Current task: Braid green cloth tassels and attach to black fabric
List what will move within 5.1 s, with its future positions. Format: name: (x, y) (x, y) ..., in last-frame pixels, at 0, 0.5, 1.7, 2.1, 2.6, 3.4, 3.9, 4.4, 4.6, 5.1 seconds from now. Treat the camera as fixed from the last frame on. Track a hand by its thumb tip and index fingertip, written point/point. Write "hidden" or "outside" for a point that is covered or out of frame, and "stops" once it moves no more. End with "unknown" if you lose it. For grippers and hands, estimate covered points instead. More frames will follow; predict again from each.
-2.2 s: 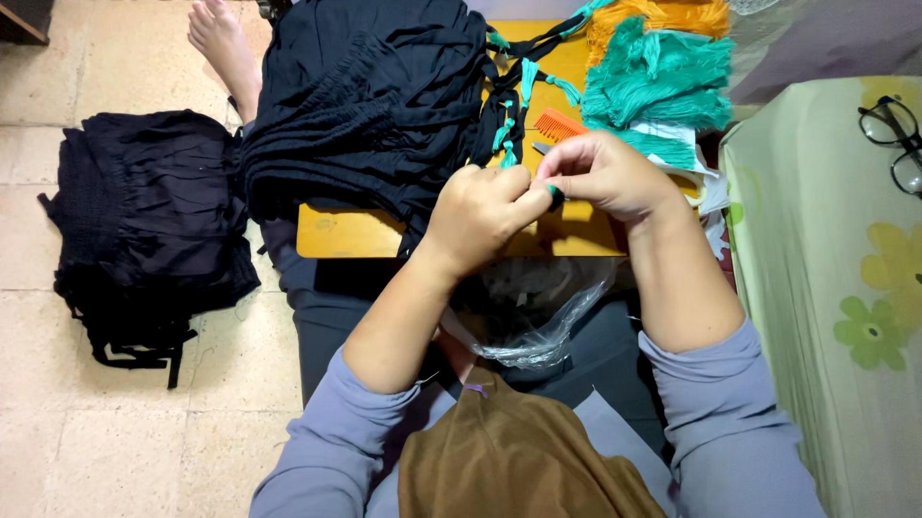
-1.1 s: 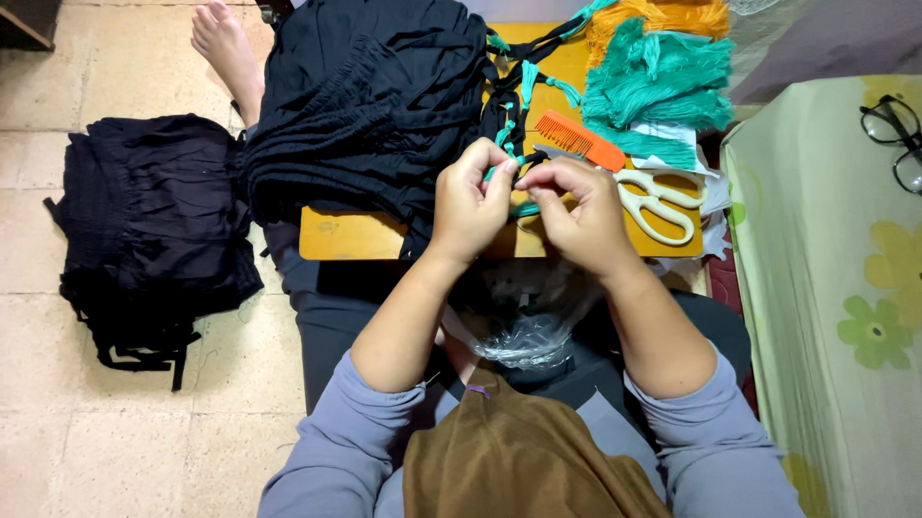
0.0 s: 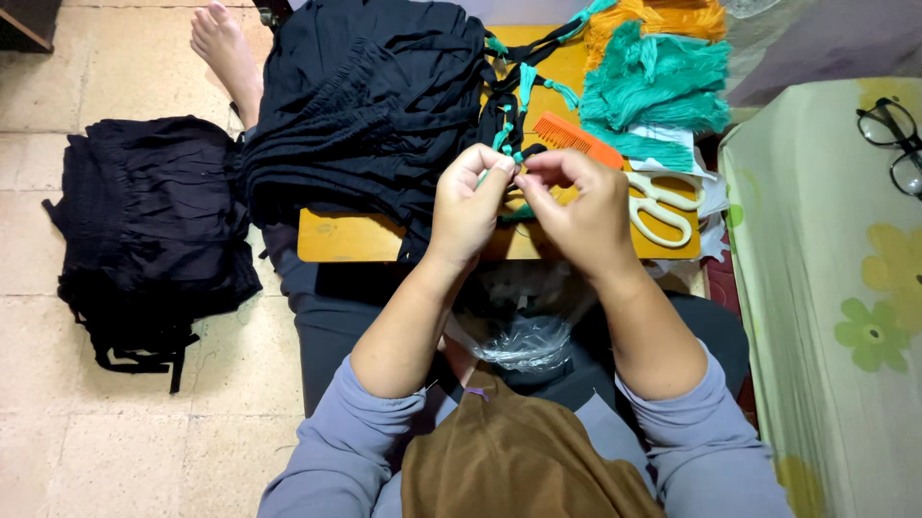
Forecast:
black straps with green tassels: (519, 180) (517, 174) (518, 172) (515, 173) (526, 192) (518, 205) stops
left hand: (503, 159)/(511, 167) (497, 159)/(521, 158) (505, 163)/(501, 174) (505, 157)/(504, 162) (523, 176)/(525, 175) (512, 183)/(513, 186) stops
right hand: (520, 179)/(524, 168) (534, 150)/(536, 156) (529, 149)/(532, 155) (528, 150)/(531, 158) (533, 170)/(535, 167) (519, 183)/(524, 183) (522, 190)/(530, 191) stops

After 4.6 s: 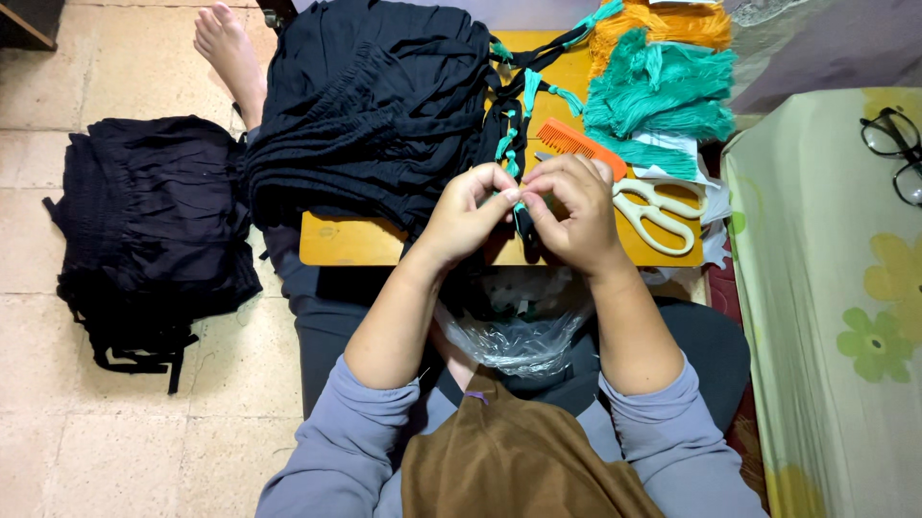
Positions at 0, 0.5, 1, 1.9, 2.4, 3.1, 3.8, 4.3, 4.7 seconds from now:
black straps with green tassels: (521, 211) (524, 213) (522, 200) (511, 214) (523, 212) (516, 214) (517, 214) (515, 209) (525, 192)
left hand: (516, 191)/(520, 194) (519, 190)/(521, 193) (502, 186)/(503, 199) (515, 185)/(517, 187) (519, 191)/(522, 192) (515, 188)/(517, 195) (520, 186)/(518, 200) (488, 169)/(498, 178) (519, 200)/(503, 166)
right hand: (521, 193)/(525, 195) (525, 191)/(528, 195) (546, 181)/(548, 195) (517, 203)/(524, 203) (538, 172)/(536, 168) (527, 190)/(534, 193) (522, 185)/(526, 189) (532, 192)/(537, 197) (540, 181)/(549, 185)

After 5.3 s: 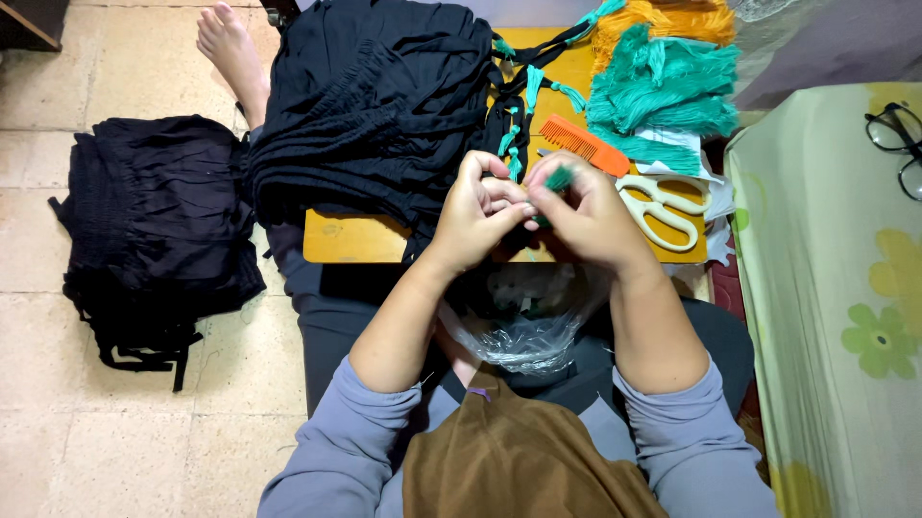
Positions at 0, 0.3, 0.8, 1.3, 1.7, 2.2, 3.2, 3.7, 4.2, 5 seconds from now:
black straps with green tassels: (543, 199) (521, 188) (529, 199) (524, 182) (524, 188) (518, 205) (522, 208) (522, 208) (527, 212) (530, 196)
left hand: (532, 209)/(509, 173) (509, 183)/(502, 162) (521, 182)/(522, 176) (505, 185)/(510, 169) (520, 202)/(513, 176) (516, 217)/(509, 178) (521, 215)/(514, 167) (518, 216)/(508, 179) (544, 232)/(550, 231) (538, 208)/(548, 224)
right hand: (531, 190)/(531, 193) (592, 145)/(593, 139) (531, 205)/(528, 197) (560, 174)/(553, 162) (538, 193)/(548, 172) (529, 195)/(527, 180) (527, 194)/(523, 189) (534, 194)/(521, 173) (540, 186)/(535, 180) (561, 186)/(544, 153)

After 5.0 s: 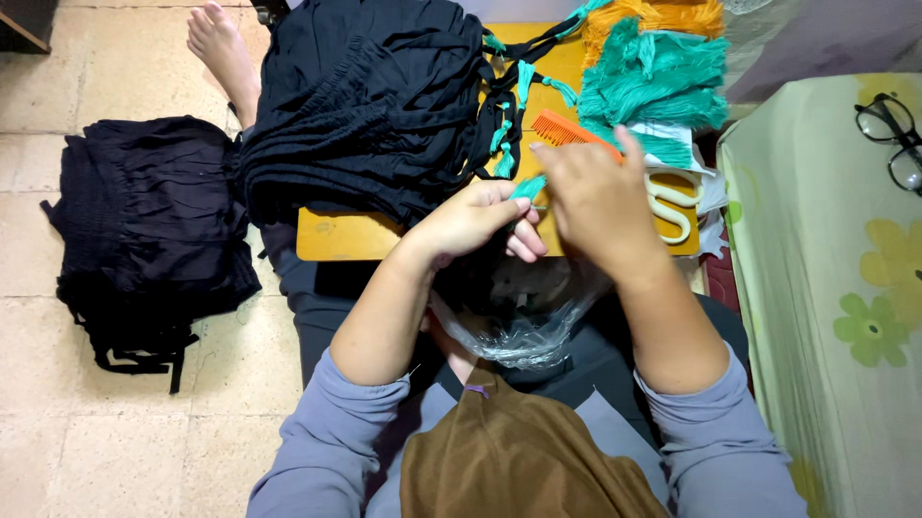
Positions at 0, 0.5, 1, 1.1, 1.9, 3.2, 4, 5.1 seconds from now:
cream-handled scissors: (657, 197) (657, 197) (657, 197) (657, 197) (577, 165) (602, 193) (626, 234) (602, 251)
black straps with green tassels: (524, 193) (517, 190) (515, 189) (514, 191) (513, 185) (510, 181) (505, 166) (531, 192)
left hand: (532, 205)/(542, 221) (526, 196)/(546, 206) (532, 202)/(542, 206) (532, 205)/(542, 207) (520, 208)/(539, 212) (517, 204)/(535, 204) (513, 176)/(519, 199) (541, 205)/(555, 226)
right hand: (555, 182)/(538, 150) (532, 200)/(531, 194) (532, 194)/(537, 186) (531, 195)/(534, 190) (585, 168)/(588, 163) (636, 211)/(629, 195) (633, 286)/(629, 216) (602, 281)/(593, 240)

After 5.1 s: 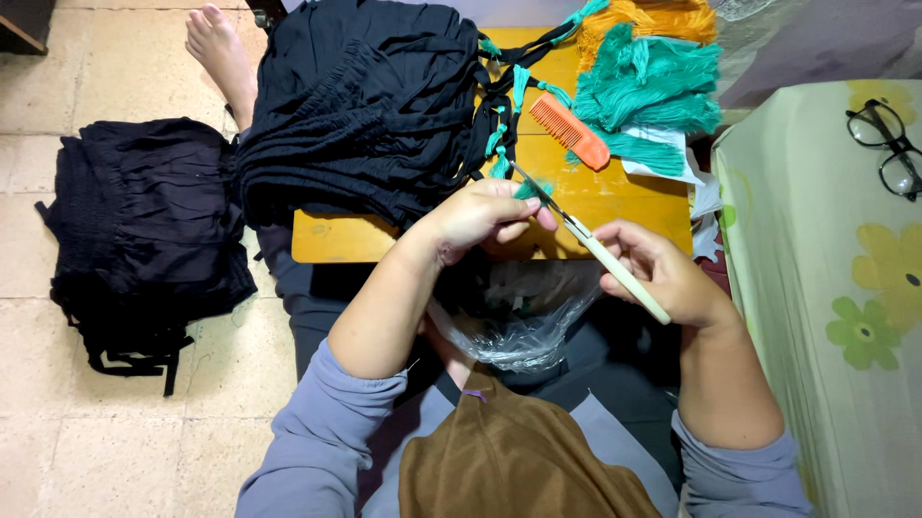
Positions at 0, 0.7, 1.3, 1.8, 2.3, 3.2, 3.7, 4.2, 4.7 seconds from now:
cream-handled scissors: (596, 249) (594, 244) (585, 247) (599, 235) (594, 198) stops
black straps with green tassels: (527, 191) (516, 188) (510, 177) (493, 169) (466, 154) (470, 167) (523, 76) (523, 52) (523, 52)
plain black fabric strap: hidden hidden hidden hidden hidden hidden hidden (423, 185) (467, 148)
left hand: (537, 205)/(551, 226) (529, 204)/(532, 221) (527, 189)/(532, 204) (487, 202)/(510, 176) (479, 149)/(488, 131) (480, 162)/(492, 138) (535, 226)/(513, 221) (543, 247)/(540, 188) (447, 182)/(462, 173)
right hand: (598, 281)/(589, 240) (596, 277)/(586, 253) (588, 273)/(576, 256) (597, 272)/(601, 228) (599, 227)/(567, 199) (477, 214)/(480, 206) (557, 19)/(557, 20) (435, 205)/(434, 175) (466, 147)/(455, 140)

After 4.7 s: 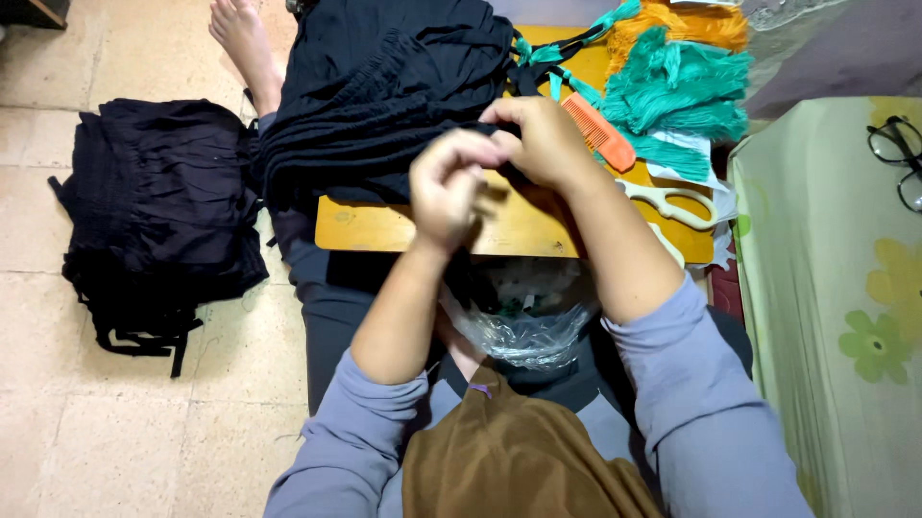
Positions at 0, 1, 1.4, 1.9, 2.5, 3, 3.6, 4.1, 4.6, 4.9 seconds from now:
plain black fabric strap: (497, 141) (477, 177) (490, 194) (496, 206) (483, 210) (493, 219) (506, 212) (501, 190) (488, 179) (487, 178)
left hand: (477, 173)/(493, 164) (478, 157)/(489, 145) (480, 214)/(483, 188) (477, 207)/(473, 196) (485, 214)/(481, 203) (489, 200)/(481, 207) (483, 196)/(472, 207) (449, 153)/(446, 170) (407, 121)/(409, 151) (392, 116)/(394, 150)
right hand: (493, 140)/(483, 133) (482, 202)/(473, 178) (517, 187)/(507, 181) (521, 209)/(518, 189) (491, 220)/(493, 206) (500, 223)/(501, 218) (524, 227)/(538, 235) (552, 215)/(550, 227) (562, 208)/(557, 232) (570, 220)/(570, 233)

